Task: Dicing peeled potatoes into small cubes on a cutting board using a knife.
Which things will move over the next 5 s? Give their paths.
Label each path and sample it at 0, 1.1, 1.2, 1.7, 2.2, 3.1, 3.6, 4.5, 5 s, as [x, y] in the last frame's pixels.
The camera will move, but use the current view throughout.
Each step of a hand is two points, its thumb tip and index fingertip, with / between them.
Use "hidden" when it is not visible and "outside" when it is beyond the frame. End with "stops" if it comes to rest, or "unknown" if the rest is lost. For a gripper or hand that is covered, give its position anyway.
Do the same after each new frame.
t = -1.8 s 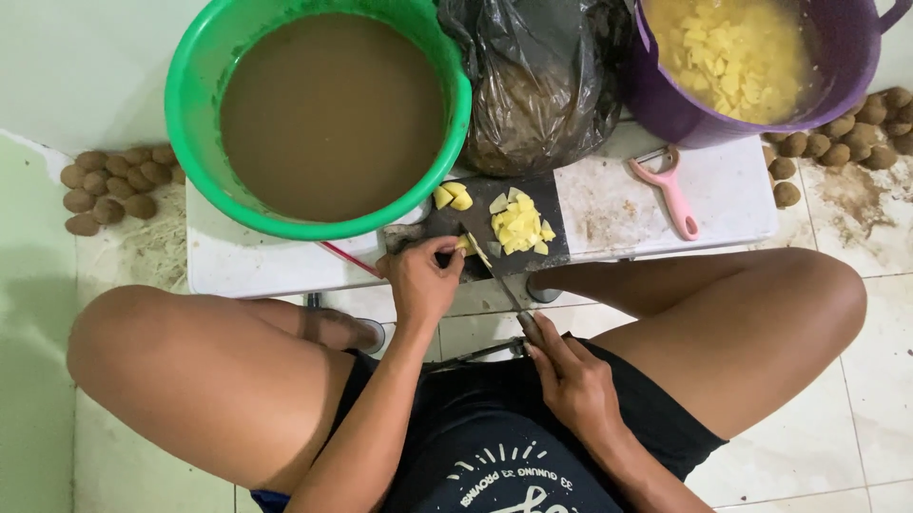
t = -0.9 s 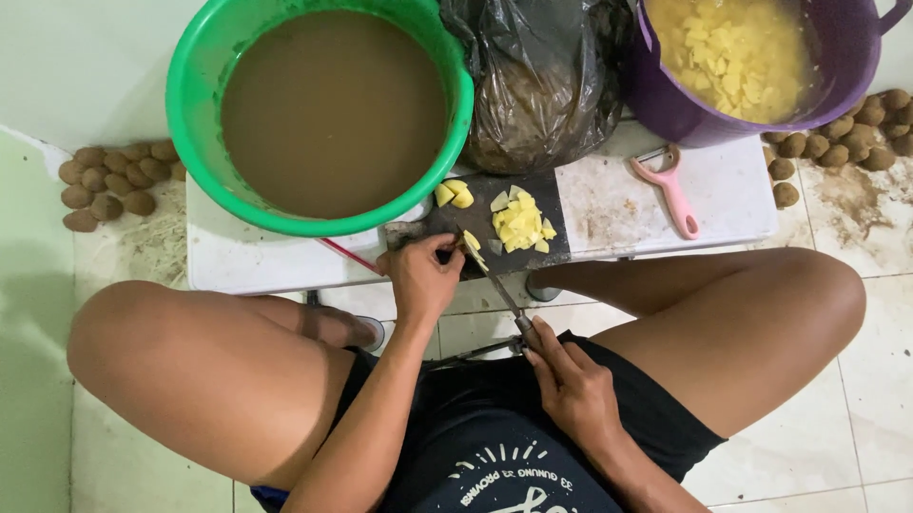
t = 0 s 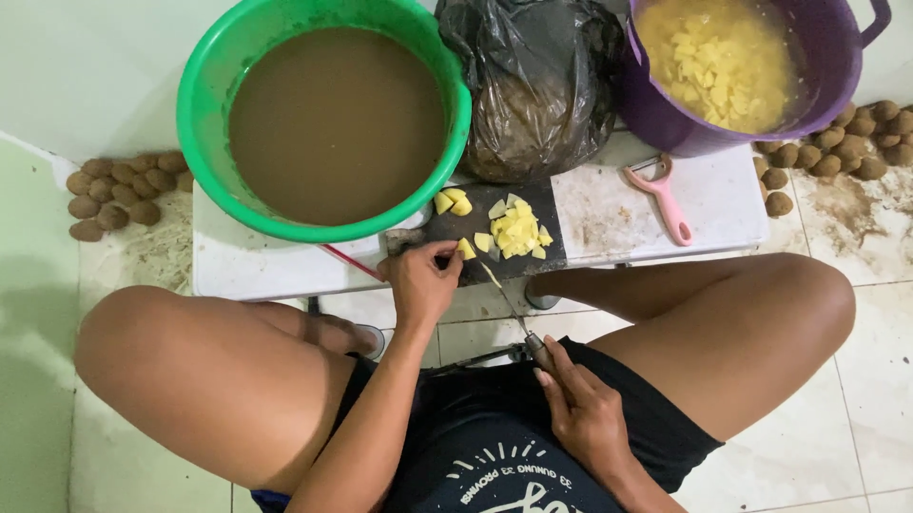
kitchen knife: [516, 313] [513, 304] [516, 307] [509, 309] [504, 299] [565, 301] [562, 292] [510, 302] [503, 305]
left hand: [459, 254]/[456, 251] [456, 254]/[456, 251] [456, 256]/[456, 250] [456, 255]/[453, 250] [457, 254]/[456, 249] [526, 259]/[523, 246] [484, 248]/[464, 224] [452, 253]/[453, 241] [453, 256]/[451, 249]
right hand: [543, 376]/[548, 338] [542, 366]/[548, 330] [544, 373]/[550, 335] [532, 368]/[538, 332] [530, 356]/[535, 321] [596, 358]/[598, 328] [602, 361]/[604, 324] [533, 359]/[541, 320] [525, 359]/[531, 320]

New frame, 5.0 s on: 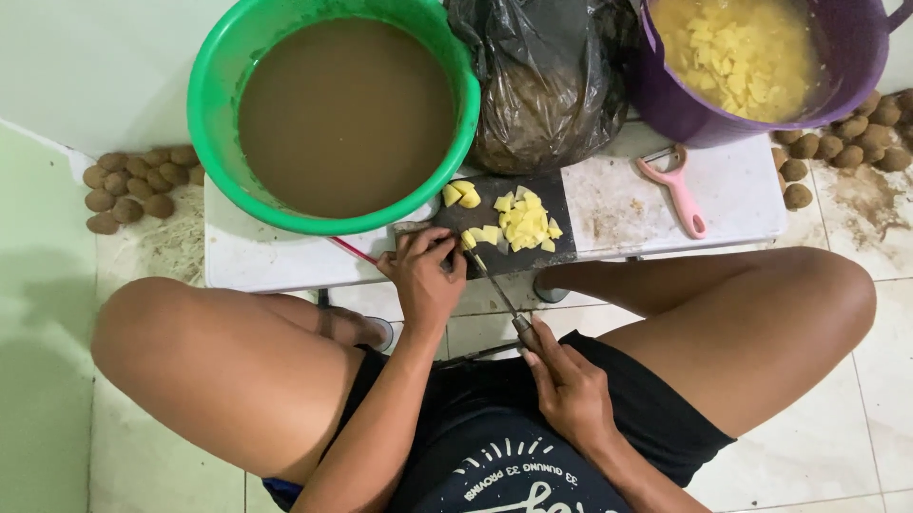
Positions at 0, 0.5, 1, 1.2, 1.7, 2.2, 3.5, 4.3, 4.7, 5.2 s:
right hand: [530, 357]/[536, 317] [520, 342]/[524, 307] [537, 359]/[543, 320] [532, 360]/[535, 322] [524, 345]/[529, 311] [534, 365]/[539, 327] [526, 347]/[531, 313] [529, 354]/[534, 319] [541, 374]/[547, 336] [531, 358]/[535, 323]

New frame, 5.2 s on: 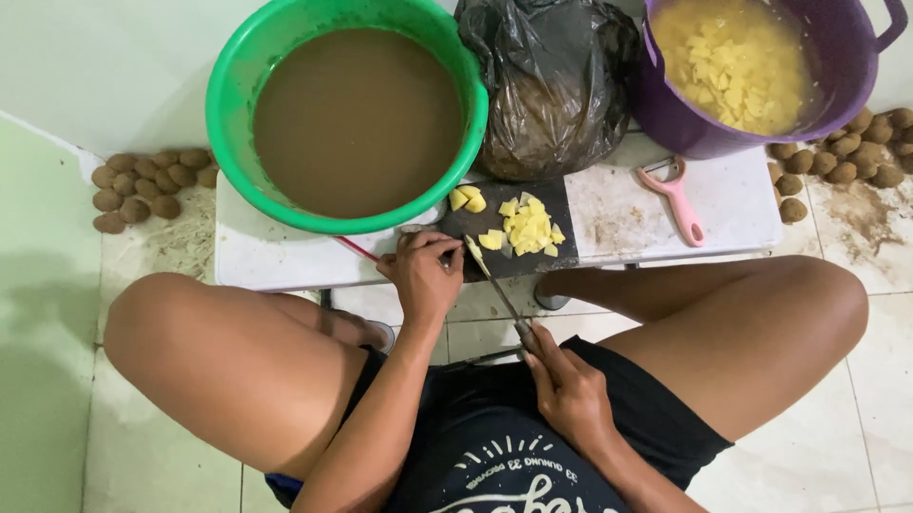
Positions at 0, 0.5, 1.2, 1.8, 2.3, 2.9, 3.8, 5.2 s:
kitchen knife: [509, 305] [553, 298] [607, 277] [540, 321] [526, 300] [504, 304] [498, 294] [498, 294]
peeled potato chunk: [456, 200] [456, 200] [460, 204] [464, 227] [467, 246] stops
left hand: [458, 254]/[459, 251] [516, 268]/[513, 255] [468, 221]/[451, 194] [442, 237]/[448, 221] [466, 257]/[463, 245] stops
right hand: [530, 357]/[536, 323] [580, 352]/[583, 321] [656, 345]/[659, 318] [560, 373]/[565, 331] [545, 360]/[551, 320] [530, 364]/[530, 325] [520, 350]/[523, 313] [520, 350]/[524, 316]

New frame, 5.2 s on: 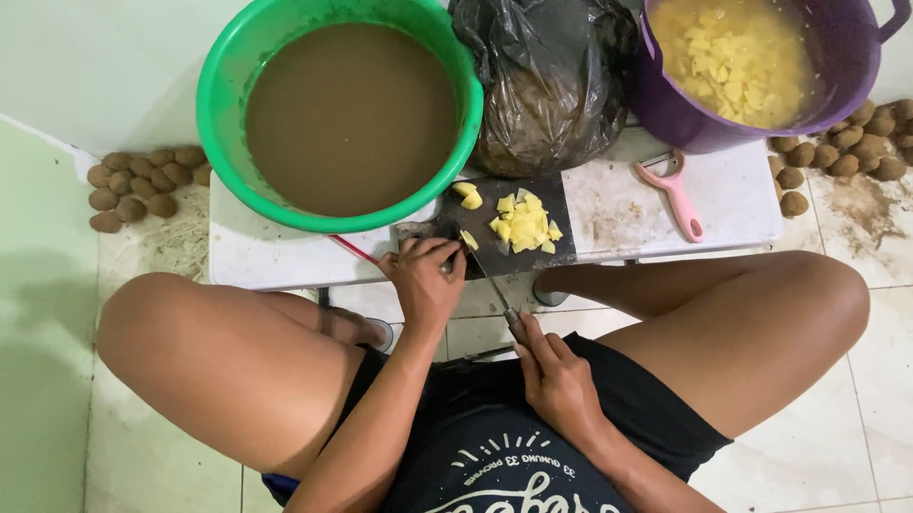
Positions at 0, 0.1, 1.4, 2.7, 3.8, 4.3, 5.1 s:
kitchen knife: [498, 292] [499, 291] [517, 313] [519, 313] [502, 301] [517, 313] [505, 303]
right hand: [520, 349]/[524, 314] [521, 349]/[525, 313] [540, 373]/[544, 334] [540, 375]/[545, 335] [524, 358]/[528, 321] [546, 377]/[548, 339] [530, 365]/[532, 327]

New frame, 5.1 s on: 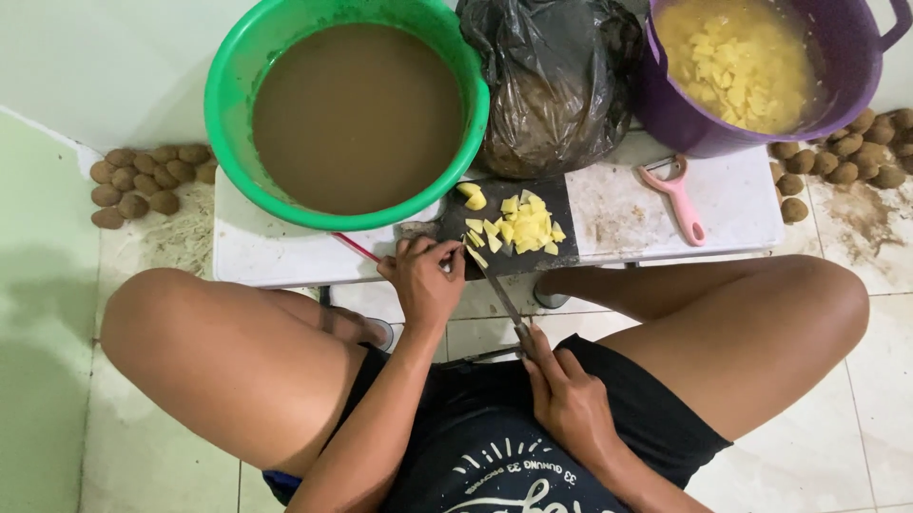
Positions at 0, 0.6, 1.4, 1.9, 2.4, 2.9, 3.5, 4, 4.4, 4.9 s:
kitchen knife: [506, 302] [504, 305] [508, 310] [501, 304] [504, 306] [499, 295] [547, 289] [617, 271] [592, 278] [556, 283]
left hand: [460, 254]/[458, 249] [458, 257]/[454, 248] [458, 254]/[457, 251] [453, 257]/[453, 248] [454, 254]/[455, 252] [447, 255]/[448, 243] [550, 290]/[546, 261] [536, 249]/[530, 220] [494, 220]/[486, 214] [494, 214]/[481, 207]
right hand: [531, 364]/[533, 326] [528, 364]/[530, 326] [534, 371]/[537, 333] [527, 365]/[528, 325] [530, 365]/[533, 327] [522, 349]/[524, 313] [574, 343]/[577, 308] [655, 337]/[664, 310] [626, 348]/[639, 311] [591, 350]/[600, 313]

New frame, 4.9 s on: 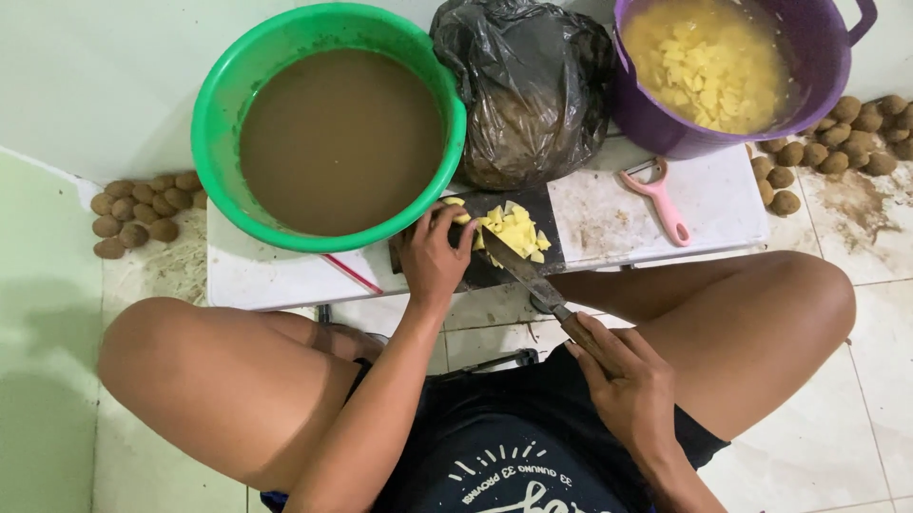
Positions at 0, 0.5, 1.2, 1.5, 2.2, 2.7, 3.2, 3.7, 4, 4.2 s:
kitchen knife: [538, 286] [525, 278] [495, 297] [492, 295] [492, 297] [489, 279] [498, 295] [494, 298] [483, 281] [482, 277]
peeled potato wedge: [462, 218] [452, 229] [456, 248] [460, 247] stops
left hand: [474, 222]/[462, 216] [450, 243]/[446, 222] [456, 263]/[444, 248] stops
right hand: [576, 352]/[583, 315] [554, 345]/[567, 307] [520, 356]/[524, 318] [521, 356]/[524, 318] [518, 354]/[521, 316] [511, 334]/[513, 300] [523, 356]/[527, 315] [518, 352]/[518, 315] [511, 337]/[510, 306] [508, 334]/[509, 301]

